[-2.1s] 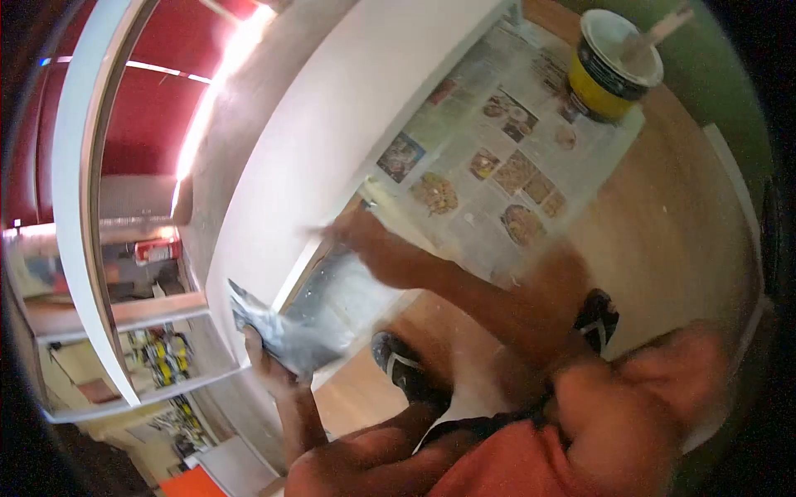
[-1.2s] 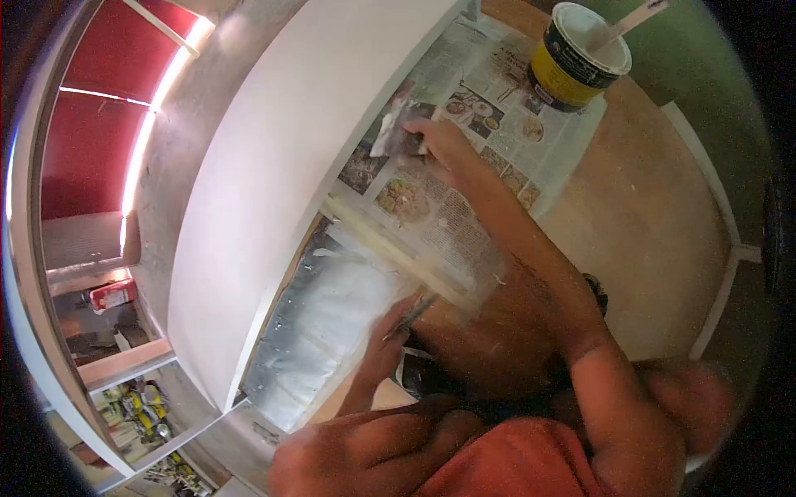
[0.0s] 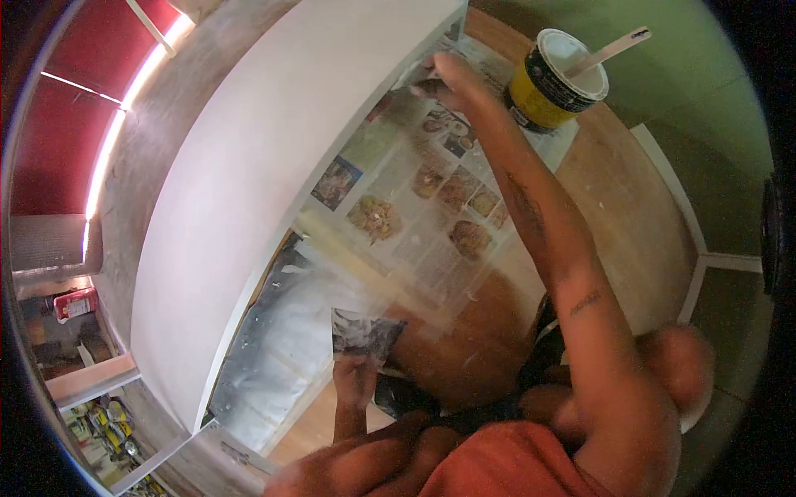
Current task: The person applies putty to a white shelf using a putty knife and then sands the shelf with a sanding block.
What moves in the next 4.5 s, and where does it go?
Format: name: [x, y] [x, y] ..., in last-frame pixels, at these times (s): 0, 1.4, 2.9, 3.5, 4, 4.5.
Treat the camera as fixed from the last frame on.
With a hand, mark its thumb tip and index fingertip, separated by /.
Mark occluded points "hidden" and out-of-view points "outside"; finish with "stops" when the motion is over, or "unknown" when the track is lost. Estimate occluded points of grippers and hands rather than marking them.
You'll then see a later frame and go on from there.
putty-smeared wide metal scraper: [364, 338] [340, 299] [347, 313] [331, 324] [317, 329] [303, 325]
dark wide metal scraper: [420, 78] [376, 207] [471, 24] [423, 60] [342, 148] [313, 243]
left hand: [360, 359]/[359, 344] [288, 271]/[312, 244] [345, 337]/[335, 312] [336, 348]/[324, 330] [317, 353]/[305, 327] [293, 322]/[299, 311]
right hand: [423, 54]/[416, 60] [382, 234]/[360, 218] [465, 29]/[469, 23] [418, 75]/[431, 54] [343, 179]/[356, 134] [331, 267]/[317, 229]

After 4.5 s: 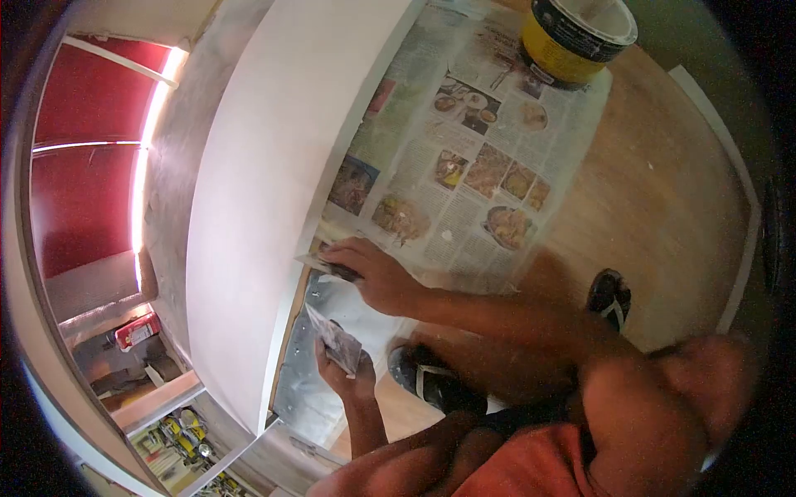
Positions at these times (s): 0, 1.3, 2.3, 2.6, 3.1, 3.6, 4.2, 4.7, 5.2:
putty-smeared wide metal scraper: [336, 340] [370, 342] [344, 340] [397, 343] [363, 351] [359, 366] [343, 359] [371, 351] [361, 355]
dark wide metal scraper: [328, 266] [395, 46] [344, 324] [427, 61] outside [337, 146] [334, 336] [453, 1] [391, 68]
left hand: [325, 340]/[332, 327] [335, 331]/[351, 313] [319, 332]/[326, 315] [361, 335]/[364, 312] [330, 338]/[344, 326] [326, 355]/[339, 344] [320, 345]/[330, 333] [333, 341]/[343, 324] [327, 344]/[341, 334]
right hand: [352, 285]/[327, 253] [399, 69]/[405, 34] [362, 325]/[336, 311] [437, 71]/[434, 38] [424, 6]/outside [340, 168]/[344, 128] [358, 341]/[331, 329] [450, 25]/outside [397, 82]/[400, 47]

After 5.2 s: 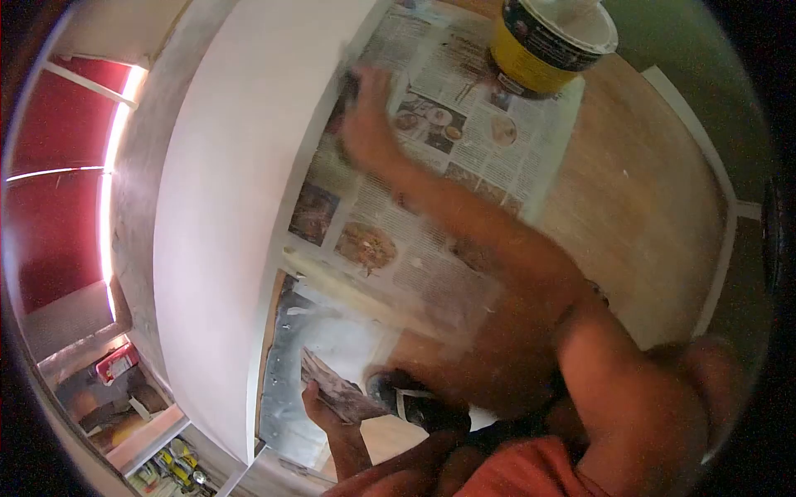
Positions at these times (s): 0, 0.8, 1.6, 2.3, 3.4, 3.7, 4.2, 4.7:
putty-smeared wide metal scraper: [338, 390] [328, 415] [346, 404] [344, 388] [330, 400] [341, 397] [355, 394] [310, 388]
dark wide metal scraper: [347, 89] [297, 428] [325, 186] outside [357, 128] [402, 39] [394, 360] [344, 393]
left hand: [304, 383]/[316, 371] [302, 396]/[306, 380] [304, 399]/[313, 383] [306, 384]/[317, 365] [301, 402]/[309, 379] [302, 394]/[313, 370] [318, 393]/[328, 369] [290, 393]/[298, 366]
right hand: [354, 105]/[356, 65] [325, 419]/[296, 421] [336, 175]/[331, 172] outside [360, 125]/[369, 121] [407, 44]/[406, 26] [381, 350]/[383, 340] [329, 368]/[326, 376]

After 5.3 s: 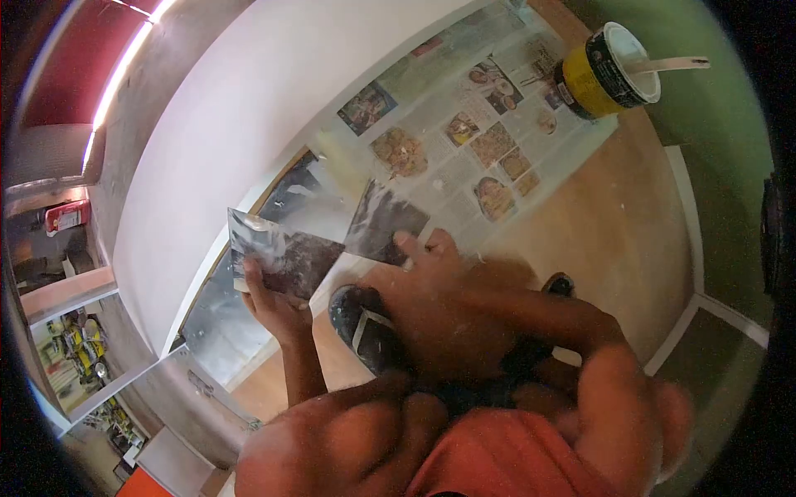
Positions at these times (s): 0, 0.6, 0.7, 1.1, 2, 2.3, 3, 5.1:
putty-smeared wide metal scraper: [284, 258] [343, 257] [348, 259] [332, 234] [408, 136] [436, 210] [443, 182] [276, 305]
dark wide metal scraper: [387, 225] [391, 193] [406, 168] [386, 252] [479, 170] [485, 161] [500, 159] [659, 128]
left hand: [249, 264]/[258, 251] [326, 261]/[325, 246] [344, 274]/[345, 257] [291, 230]/[328, 207] [399, 158]/[390, 144] [433, 176]/[426, 152] [412, 149]/[428, 147] [259, 329]/[267, 318]
right hand: [392, 260]/[395, 249] [404, 186]/[393, 186] [413, 169]/[406, 175] [390, 248]/[364, 234] [494, 168]/[489, 161] [493, 165]/[488, 159] [504, 173]/[488, 142] [641, 102]/[636, 100]

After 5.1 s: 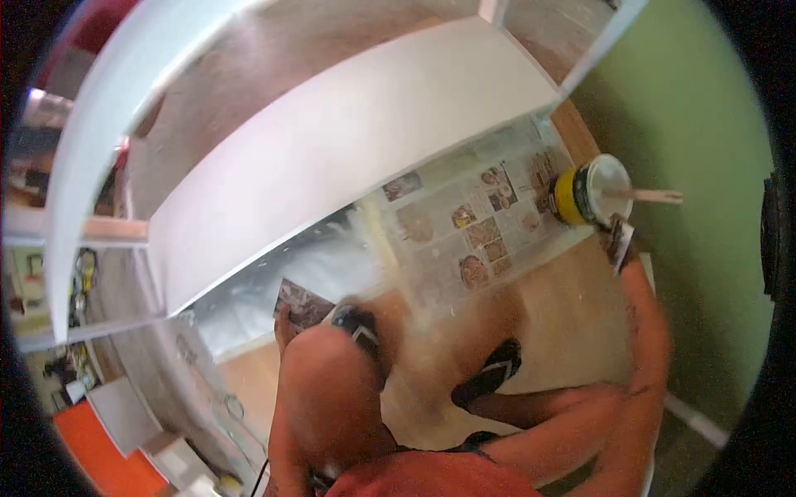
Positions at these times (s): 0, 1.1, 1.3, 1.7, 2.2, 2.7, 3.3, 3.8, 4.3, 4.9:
putty-smeared wide metal scraper: [302, 304] outside outside hidden outside [67, 374] [45, 244] [52, 235] [90, 239] [60, 260]
dark wide metal scraper: [619, 242] hidden hidden hidden hidden hidden [79, 332] [73, 303] [130, 317] [141, 326]
yellow and black putty can with stir stick: [592, 193] hidden hidden [147, 425] [92, 375] [83, 327] [78, 323] [73, 295] [133, 313] [146, 328]
left hand: [287, 317]/[292, 312] outside outside unknown

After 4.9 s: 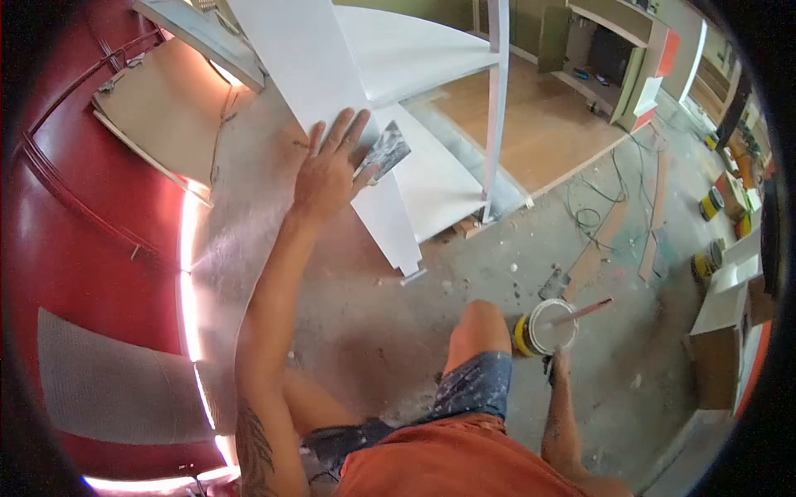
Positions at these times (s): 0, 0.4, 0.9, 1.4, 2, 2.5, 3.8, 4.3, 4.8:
putty-smeared wide metal scraper: [383, 153] [378, 302] [378, 325] [344, 306] [351, 289] [373, 284] [391, 343] hidden hidden
dark wide metal scraper: [552, 368] [555, 376] [409, 165] [323, 60] [331, 78] [385, 83] [387, 228] [400, 239] [408, 231]
left hand: [376, 165]/[373, 124] [378, 302]/[369, 291] [371, 321]/[355, 321] [343, 300]/[332, 299] [345, 282]/[336, 284] [372, 278]/[356, 277] [397, 324]/[395, 325] [415, 342]/[413, 341] [423, 338]/[422, 340]
right hand: [560, 343]/[550, 350] [564, 355]/[547, 365] [424, 169]/[425, 149] [300, 46]/[309, 30] [322, 76]/[331, 47] [379, 79]/[395, 70] [394, 231]/[397, 230] [408, 239]/[408, 237] [411, 233]/[412, 230]

